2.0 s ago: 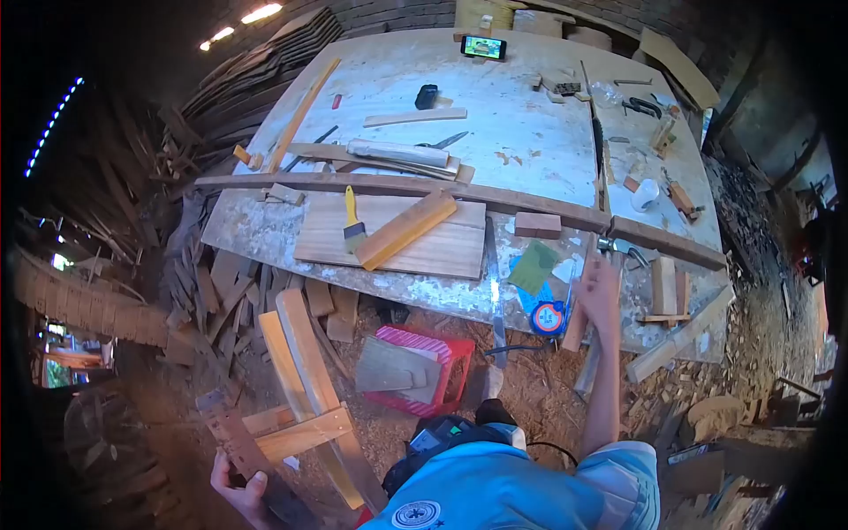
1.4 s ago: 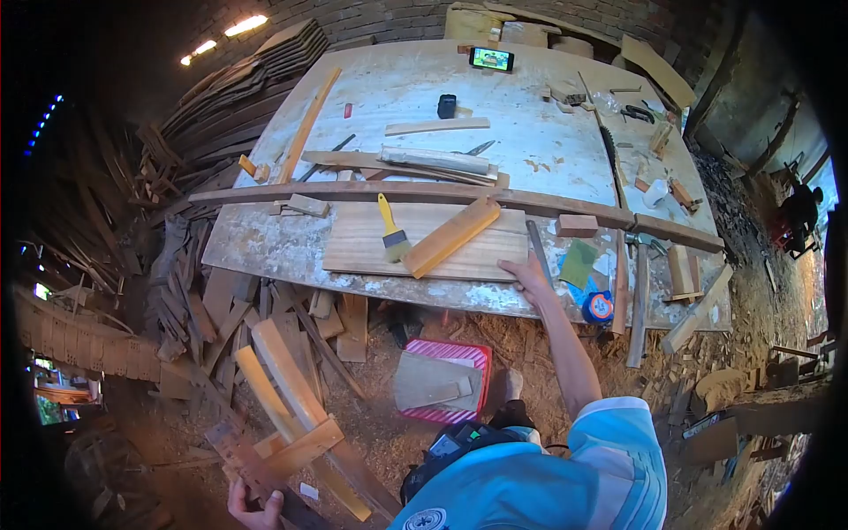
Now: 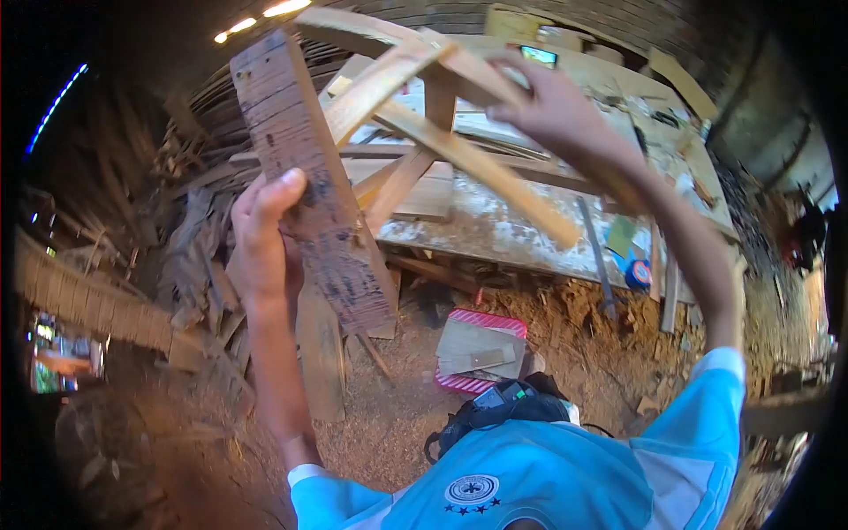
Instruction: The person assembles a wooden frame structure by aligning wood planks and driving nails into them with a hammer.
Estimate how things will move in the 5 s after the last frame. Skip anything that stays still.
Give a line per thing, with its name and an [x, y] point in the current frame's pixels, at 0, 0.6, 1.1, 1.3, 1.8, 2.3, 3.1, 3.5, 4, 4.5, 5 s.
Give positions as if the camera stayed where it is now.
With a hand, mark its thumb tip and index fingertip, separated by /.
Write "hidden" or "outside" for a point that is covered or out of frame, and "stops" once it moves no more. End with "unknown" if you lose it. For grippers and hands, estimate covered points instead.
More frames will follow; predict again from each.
wooden frame with two legs and crosspieces: [444, 119] [592, 143] [555, 133] [558, 127] [559, 123] [568, 114] [570, 120] [567, 118] [566, 117] [562, 117] [560, 114]
dark brown wood block: [315, 185] [463, 229] [455, 233] [457, 223] [458, 201] [490, 226] [509, 215] [510, 212] [499, 210] stops
orange-brown wood block: [375, 182] [375, 182] [375, 182] [375, 182] [375, 182] [375, 182] [375, 182] [375, 182] [375, 182] [375, 182] [396, 173]
left hand: [291, 176]/[314, 156] [442, 203]/[479, 207] [437, 217]/[468, 217] [438, 201]/[476, 201] [443, 185]/[476, 184] [501, 245]/[491, 208] [522, 216]/[507, 182] [524, 208]/[506, 174] [510, 202]/[496, 175] [512, 201]/[492, 170] [402, 181]/[383, 160]
right hand: [494, 117]/[495, 77] [548, 101]/[532, 83] [488, 94]/[482, 89] [509, 82]/[498, 80] [626, 207]/[622, 192] [633, 171]/[628, 179] [633, 183]/[624, 176] [633, 183]/[624, 184] [634, 176]/[626, 182] [633, 181]/[623, 175] [638, 184]/[619, 183]

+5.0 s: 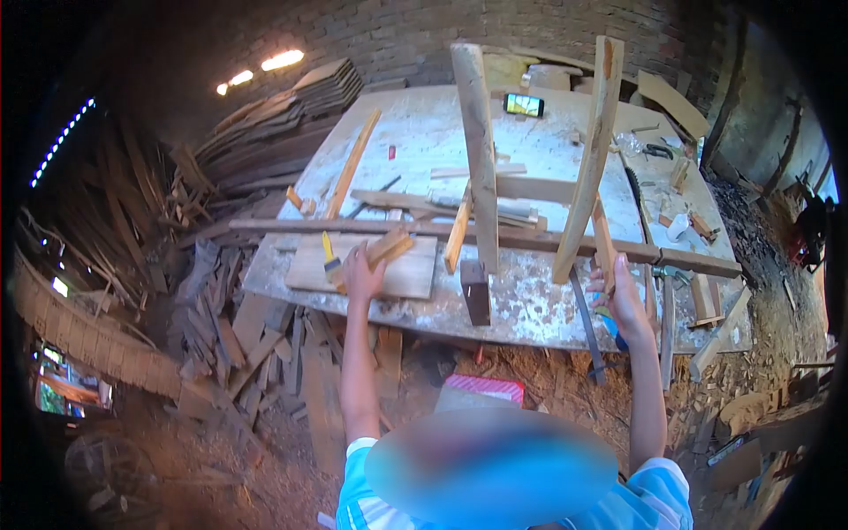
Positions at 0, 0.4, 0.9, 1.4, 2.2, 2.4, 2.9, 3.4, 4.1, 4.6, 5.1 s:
wooden frame with two legs and crosspieces: [533, 188] [537, 187] [541, 195] [550, 189] [550, 192] [547, 193] [548, 199] stops
orange-brown wood block: [379, 253] [366, 274] [513, 323] [575, 305] [584, 301] [592, 297] [579, 307] [577, 310] [579, 317] stops
left hand: [383, 264]/[364, 243] [370, 291]/[355, 279] [531, 353]/[522, 325] [575, 329]/[573, 295] [587, 331]/[574, 287] [602, 320]/[592, 271] [583, 330]/[584, 286] [584, 330]/[581, 286] [592, 337]/[596, 301] stops
right hand: [618, 258]/[600, 255] [614, 262]/[605, 254] [614, 260]/[605, 254] [615, 252]/[607, 252] [610, 261]/[603, 253] [611, 263]/[604, 256] [609, 284]/[604, 268] [609, 292]/[605, 272] [604, 298]/[602, 279] [607, 298]/[606, 281] [599, 301]/[614, 271]

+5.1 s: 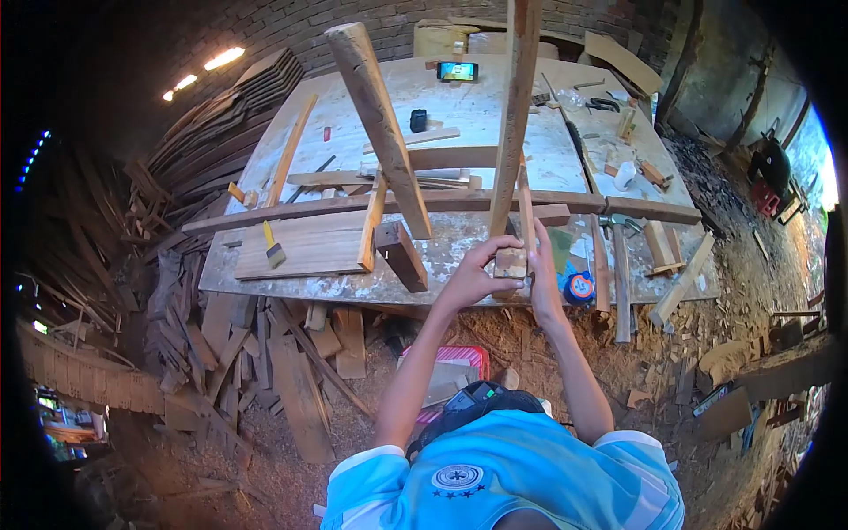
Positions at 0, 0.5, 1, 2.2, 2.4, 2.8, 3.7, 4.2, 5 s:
wooden frame with two legs and crosspieces: [453, 158] [450, 159] [450, 157] [448, 157] [448, 156] [447, 157] [447, 152] [447, 150] [472, 170]
dark brown wood block: [401, 256] [401, 256] [401, 256] [401, 256] [401, 256] [393, 266] [317, 243] [318, 238] [324, 241]
orange-brown wood block: [510, 266] [506, 275] [505, 276] [503, 272] [503, 271] [503, 271] [504, 272] [505, 272] [556, 272]
left hand: [517, 287]/[518, 246] [352, 287]/[351, 283] [337, 244]/[368, 216] [337, 248]/[362, 228] [338, 244]/[363, 229] [350, 259]/[367, 237] [331, 264]/[308, 257] [346, 223]/[329, 197] [424, 182]/[410, 167]
right hand: [524, 250]/[539, 218] [522, 254]/[537, 222] [522, 250]/[532, 220] [518, 250]/[531, 217] [518, 249]/[533, 217] [518, 246]/[532, 216] [519, 246]/[533, 216] [518, 245]/[532, 215] [586, 221]/[572, 217]

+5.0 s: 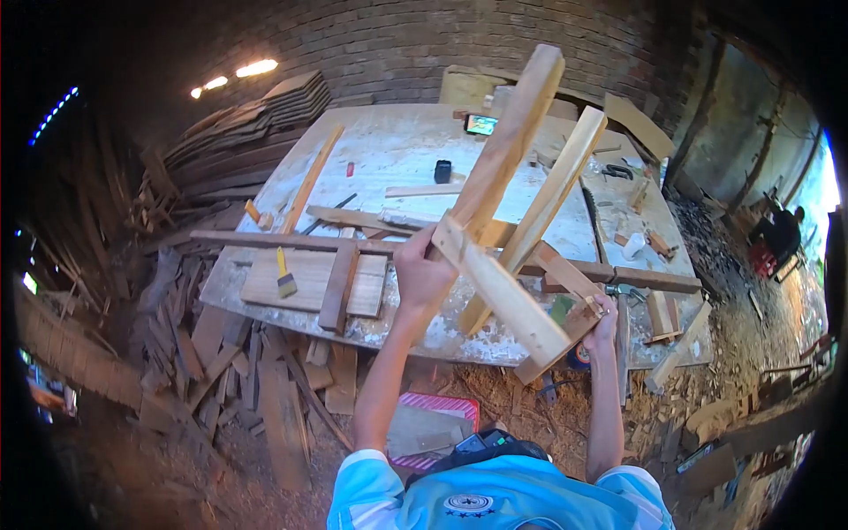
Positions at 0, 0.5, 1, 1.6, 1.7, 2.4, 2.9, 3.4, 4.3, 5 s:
wooden frame with two legs and crosspieces: [504, 238] [452, 275] [438, 285] [436, 297] [440, 299] [439, 308] [357, 364] [400, 333] [397, 339] [394, 343]
orange-brown wood block: [563, 338] [571, 353] [595, 302] [602, 304] stops
greyish-white wooden slat: [457, 233] [457, 233] [457, 233] [457, 233] [457, 233] [457, 233] [457, 233] [490, 179] [516, 214] [512, 221]
pale cream wooden slat: hidden hidden hidden hidden hidden hidden [435, 230] [435, 230] [435, 230] [485, 203]
left hand: [463, 248]/[450, 231] [409, 271]/[397, 251] [408, 283]/[394, 270] [420, 301]/[400, 282] [415, 300]/[395, 284] [395, 315]/[389, 301] [316, 393]/[312, 379] [379, 376]/[366, 361] [370, 366]/[358, 350] [368, 371]/[357, 356]
right hand: [599, 295]/[586, 289] [612, 295]/[594, 288] [647, 304]/[639, 298] [484, 370]/[503, 338] [473, 363]/[499, 330] [472, 381]/[480, 362] [466, 254]/[473, 234] [498, 217]/[504, 207] [528, 241]/[541, 225] [515, 242]/[520, 229]

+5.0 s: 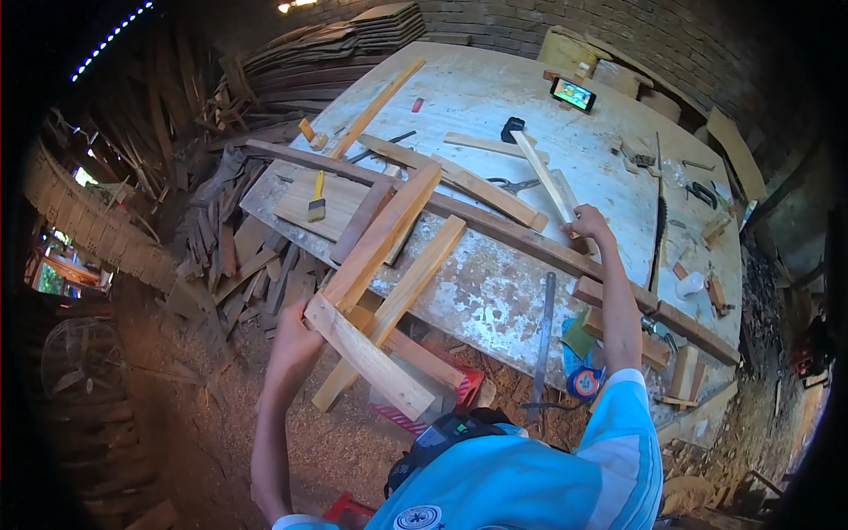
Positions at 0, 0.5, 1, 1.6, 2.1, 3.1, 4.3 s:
wooden frame with two legs and crosspieces: [374, 305] [367, 312] [358, 331] [356, 331] [356, 328] [358, 326] [358, 343]
pale cream wooden slat: [543, 178] [536, 202] stops
tan wooden slat with nail holes: [490, 193] [476, 188] [415, 274] [362, 357] [364, 357] [519, 308] [519, 308]
left hand: [336, 325]/[333, 306] [337, 322]/[326, 303] [334, 322]/[310, 306] [329, 318]/[307, 300] [325, 323]/[307, 299] [331, 321]/[319, 310] [348, 346]/[333, 317]
right hand: [562, 232]/[573, 219] [505, 217]/[516, 204] [431, 321]/[449, 302] [379, 364]/[398, 356] [365, 367]/[380, 345] [429, 398]/[440, 360] [403, 398]/[413, 360]

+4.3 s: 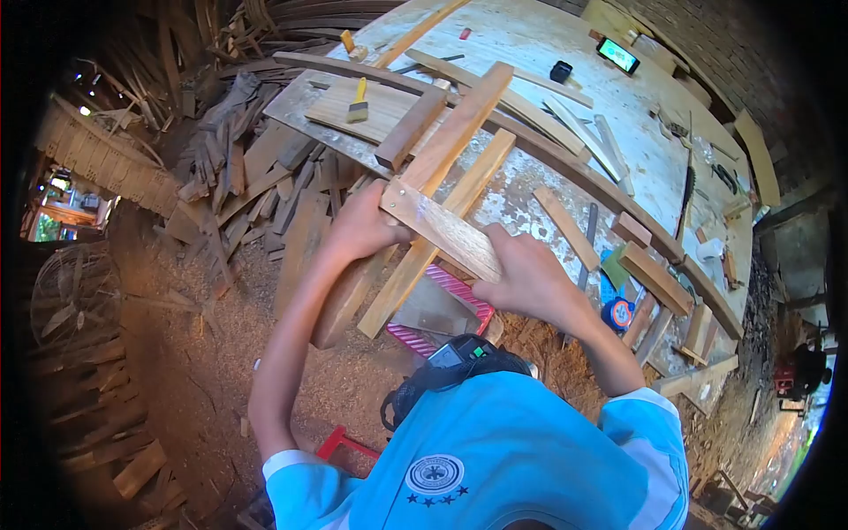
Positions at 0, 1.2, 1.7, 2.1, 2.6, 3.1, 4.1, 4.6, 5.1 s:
wooden frame with two legs and crosspieces: [431, 223] [426, 216] [425, 220] [433, 221] [271, 308] [366, 355] [372, 342] [298, 457] [320, 414]
left hand: [413, 228]/[397, 197] [410, 232]/[409, 176] [409, 236]/[409, 180] [403, 230]/[403, 180] [264, 308]/[245, 240] [351, 380]/[358, 355] [379, 355]/[384, 346] [340, 448]/[326, 449] [325, 422]/[344, 356]
right hand: [484, 284]/[494, 244] [492, 283]/[497, 242] [510, 337]/[498, 258] [533, 270]/[514, 241] [349, 231]/[332, 247] [349, 278]/[336, 287] [285, 374]/[308, 362] [528, 517]/[359, 487] [534, 481]/[294, 472]

